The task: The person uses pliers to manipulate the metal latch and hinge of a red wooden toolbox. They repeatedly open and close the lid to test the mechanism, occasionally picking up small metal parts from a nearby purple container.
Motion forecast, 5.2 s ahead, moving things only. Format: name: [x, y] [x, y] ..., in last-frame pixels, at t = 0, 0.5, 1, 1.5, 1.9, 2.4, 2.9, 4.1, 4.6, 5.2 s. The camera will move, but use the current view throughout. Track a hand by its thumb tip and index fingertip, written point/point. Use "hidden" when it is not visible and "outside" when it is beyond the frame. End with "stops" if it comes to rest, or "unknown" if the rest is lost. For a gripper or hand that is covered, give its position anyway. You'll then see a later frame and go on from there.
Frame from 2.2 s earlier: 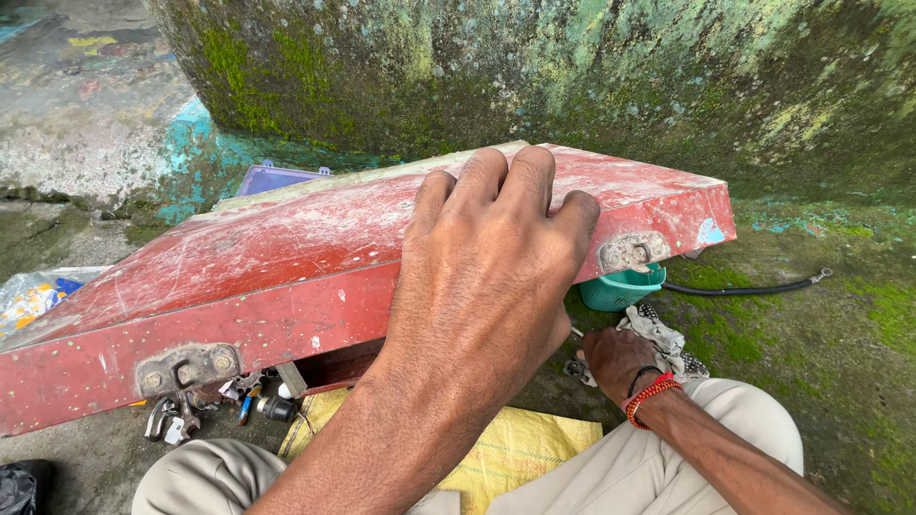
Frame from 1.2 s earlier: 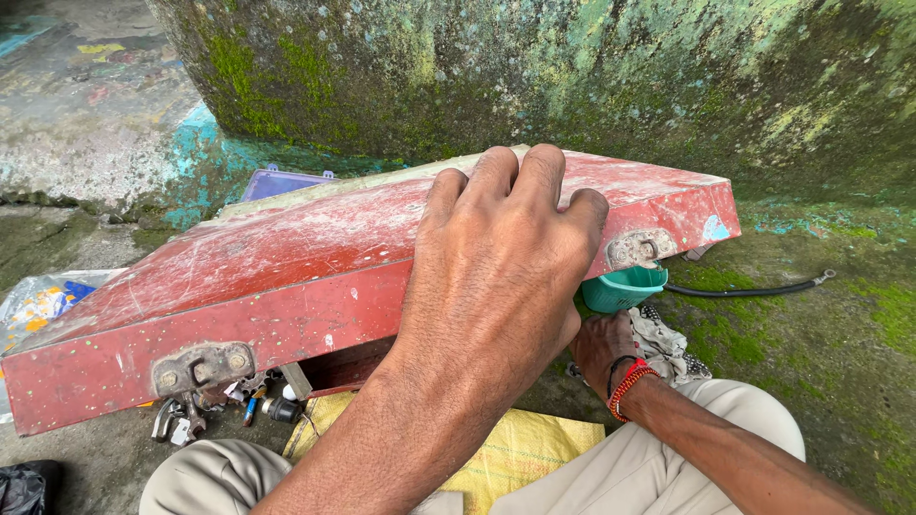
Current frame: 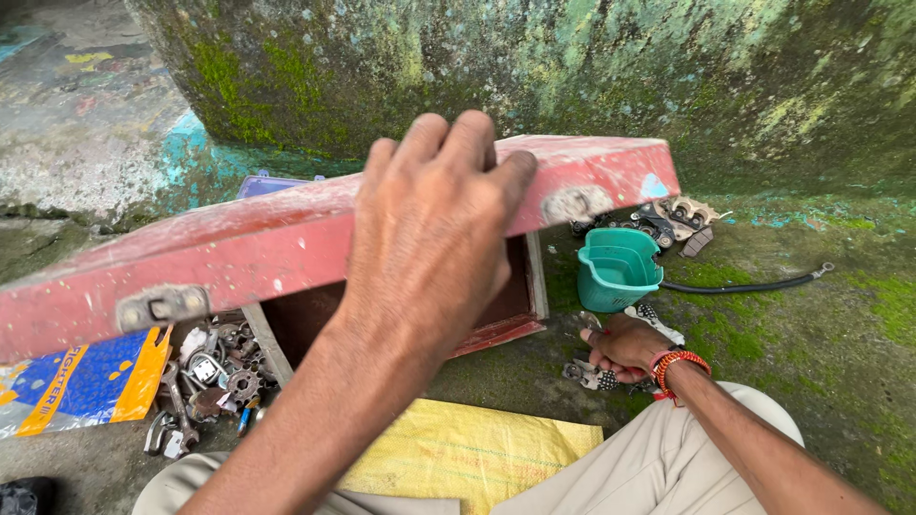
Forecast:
red toolbox with hinged lid: [358, 265] [396, 206] [421, 247] [415, 225] [416, 221] [407, 216] [407, 216] [418, 215] stops
red-handled pliers: [595, 330] [574, 305] [581, 297] [571, 296] [570, 296] [563, 294] [563, 303] [566, 293] [547, 292] [543, 292]
left hand: [474, 217]/[516, 165] [400, 102]/[435, 70] [449, 103]/[473, 95] [402, 114]/[424, 68] [430, 124]/[415, 67] [362, 145]/[378, 123] [502, 318]/[491, 308] [527, 334]/[515, 319] stops
right hand: [582, 332]/[601, 364] [560, 305]/[574, 331] [567, 294]/[575, 323] [556, 295]/[566, 323] [558, 299]/[568, 325] [550, 295]/[560, 322] [551, 307]/[564, 329] [553, 307]/[572, 319] [542, 326]/[552, 313] [541, 321]/[548, 312]

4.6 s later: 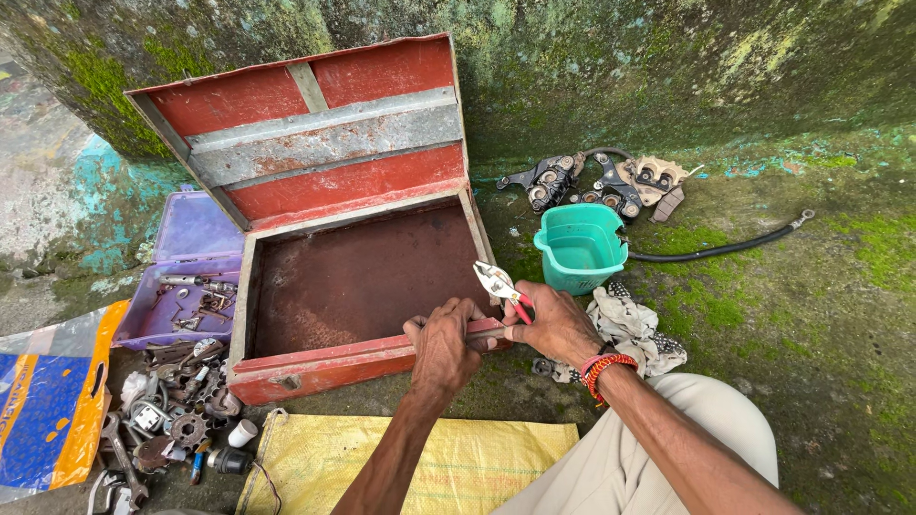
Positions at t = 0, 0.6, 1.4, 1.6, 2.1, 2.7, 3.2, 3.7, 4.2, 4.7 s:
red-handled pliers: [511, 296] [507, 296] [514, 295] [512, 295] [512, 299] [528, 287] [533, 288] [509, 314] [499, 317] [531, 306]
left hand: [496, 347]/[479, 329] [494, 347]/[478, 330] [499, 342]/[487, 324] [500, 345]/[484, 327] [489, 350]/[477, 329] [488, 353]/[479, 336] [485, 356]/[479, 337] [481, 374]/[469, 362] [472, 376]/[459, 362] [474, 361]/[462, 339]
right hand: [509, 335]/[518, 320] [507, 329]/[515, 317] [502, 328]/[513, 320] [502, 328]/[512, 321] [502, 336]/[512, 325] [521, 293]/[516, 306] [517, 299]/[533, 287] [507, 334]/[516, 329] [498, 341]/[515, 336] [529, 329]/[544, 319]

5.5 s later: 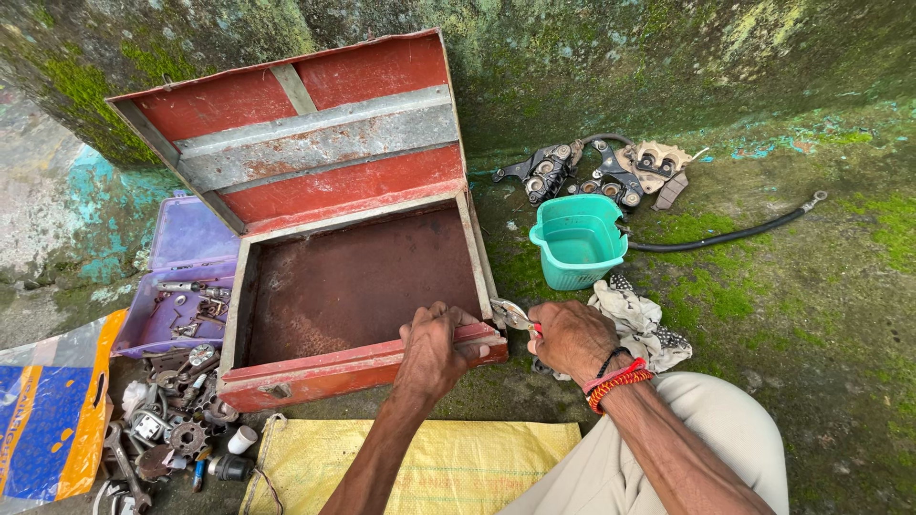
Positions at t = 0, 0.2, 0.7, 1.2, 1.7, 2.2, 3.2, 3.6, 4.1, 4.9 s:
red toolbox with hinged lid: [343, 236] [344, 234] [346, 236] [348, 236] [352, 235] [380, 244] [374, 217] stops
red-handled pliers: [524, 322] [525, 323] [537, 326] [546, 331] [525, 358] stops
left hand: [486, 356]/[473, 330] [488, 355]/[473, 331] [488, 357]/[476, 342] [486, 360]/[472, 340] [429, 352]/[418, 334] [266, 373]/[257, 371] [117, 457]/[115, 429] [122, 452]/[126, 436] [191, 415]/[200, 391] [122, 385]/[125, 365]
right hand: [532, 346]/[538, 332] [534, 348]/[537, 328] [552, 343]/[554, 330] [554, 351]/[566, 333] [508, 329]/[505, 320] [335, 363]/[329, 357] [190, 435]/[164, 417] [205, 454]/[144, 438] [220, 454]/[204, 448] [182, 395]/[181, 388]

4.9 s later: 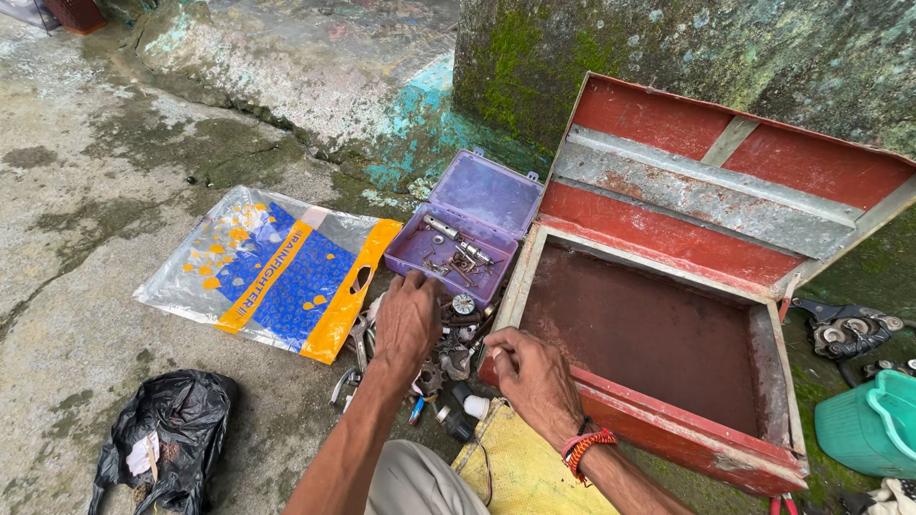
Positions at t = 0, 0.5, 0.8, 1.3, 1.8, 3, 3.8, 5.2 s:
red toolbox with hinged lid: [670, 283] [670, 283] [670, 283] [670, 283] [670, 283] [670, 283] [670, 283] [650, 278]
chrome socket tool: [474, 253] [474, 253] [474, 253] [474, 253] [474, 253] [480, 248] [583, 287] [819, 475]
left hand: [428, 303]/[435, 288] [447, 268]/[450, 262] [460, 259]/[458, 263] [448, 259]/[446, 247] [439, 258]/[436, 245] [462, 242]/[469, 227] [586, 288]/[593, 295] [783, 507]/[772, 469]
right hand: [498, 354]/[491, 344] [522, 321]/[515, 311] [522, 321]/[516, 311] [521, 320]/[516, 312] [524, 319]/[518, 312] [521, 311]/[520, 309] [617, 311]/[621, 298] [868, 504]/[863, 498]

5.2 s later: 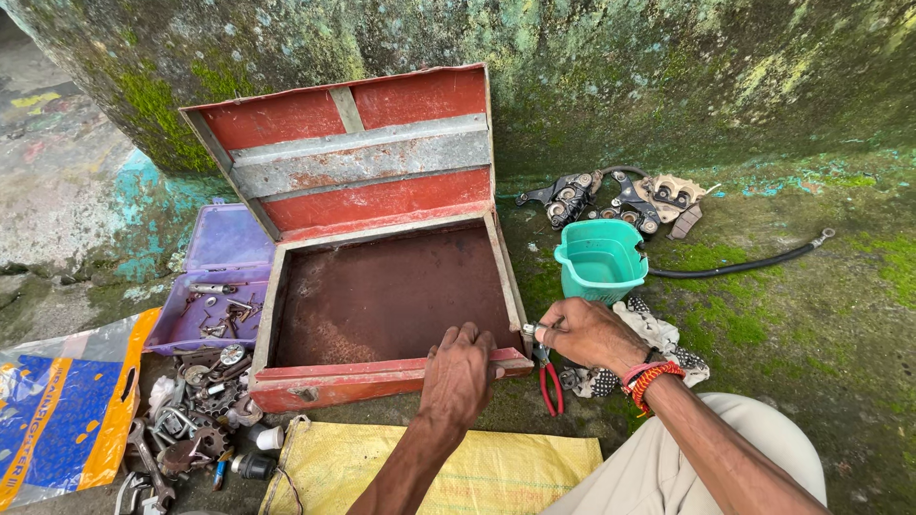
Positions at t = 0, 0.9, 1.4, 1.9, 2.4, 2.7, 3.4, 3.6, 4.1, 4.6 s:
red toolbox with hinged lid: [375, 246] [375, 246] [380, 266] [371, 305] [383, 309] stops
chrome socket tool: [535, 330] [454, 56] [438, 112] [511, 270] [507, 367] [528, 377] [570, 396] [567, 380] stops
left hand: [498, 374]/[485, 350] [500, 376]/[488, 355] [503, 381]/[497, 356] [498, 409]/[497, 392] [494, 411]/[496, 401] [495, 413]/[496, 407] [495, 426]/[501, 419] stops
right hand: [540, 337]/[548, 332] [452, 96]/[448, 37] [451, 116]/[454, 96] [500, 267]/[510, 249] [519, 359]/[508, 343] [543, 338]/[562, 349] [554, 418]/[563, 396] [542, 407]/[563, 406] [539, 408]/[562, 406] [536, 399]/[571, 407]

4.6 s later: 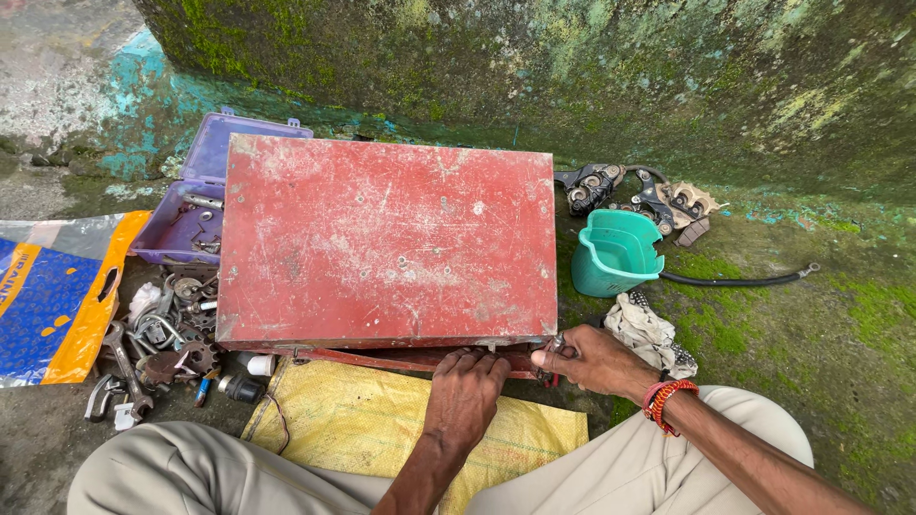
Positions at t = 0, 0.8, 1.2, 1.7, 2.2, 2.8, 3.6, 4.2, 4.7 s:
chrome socket tool: [557, 343] [553, 351] [545, 346] [554, 381] [533, 336] [541, 322] [526, 320] [555, 354] [569, 341]
left hand: [485, 379]/[494, 371] [485, 384]/[494, 378] [516, 377]/[506, 364] [504, 366]/[505, 359] [506, 360]/[504, 357] [500, 363]/[506, 355] [505, 363]/[508, 355] [503, 364]/[504, 360] [509, 359]/[506, 353]
right hand: [534, 360]/[564, 372] [535, 369]/[577, 369] [533, 359]/[566, 363] [540, 402]/[574, 400] [531, 339]/[559, 354] [531, 336]/[559, 337] [527, 343]/[546, 335] [550, 340]/[562, 369] [558, 328]/[573, 344]

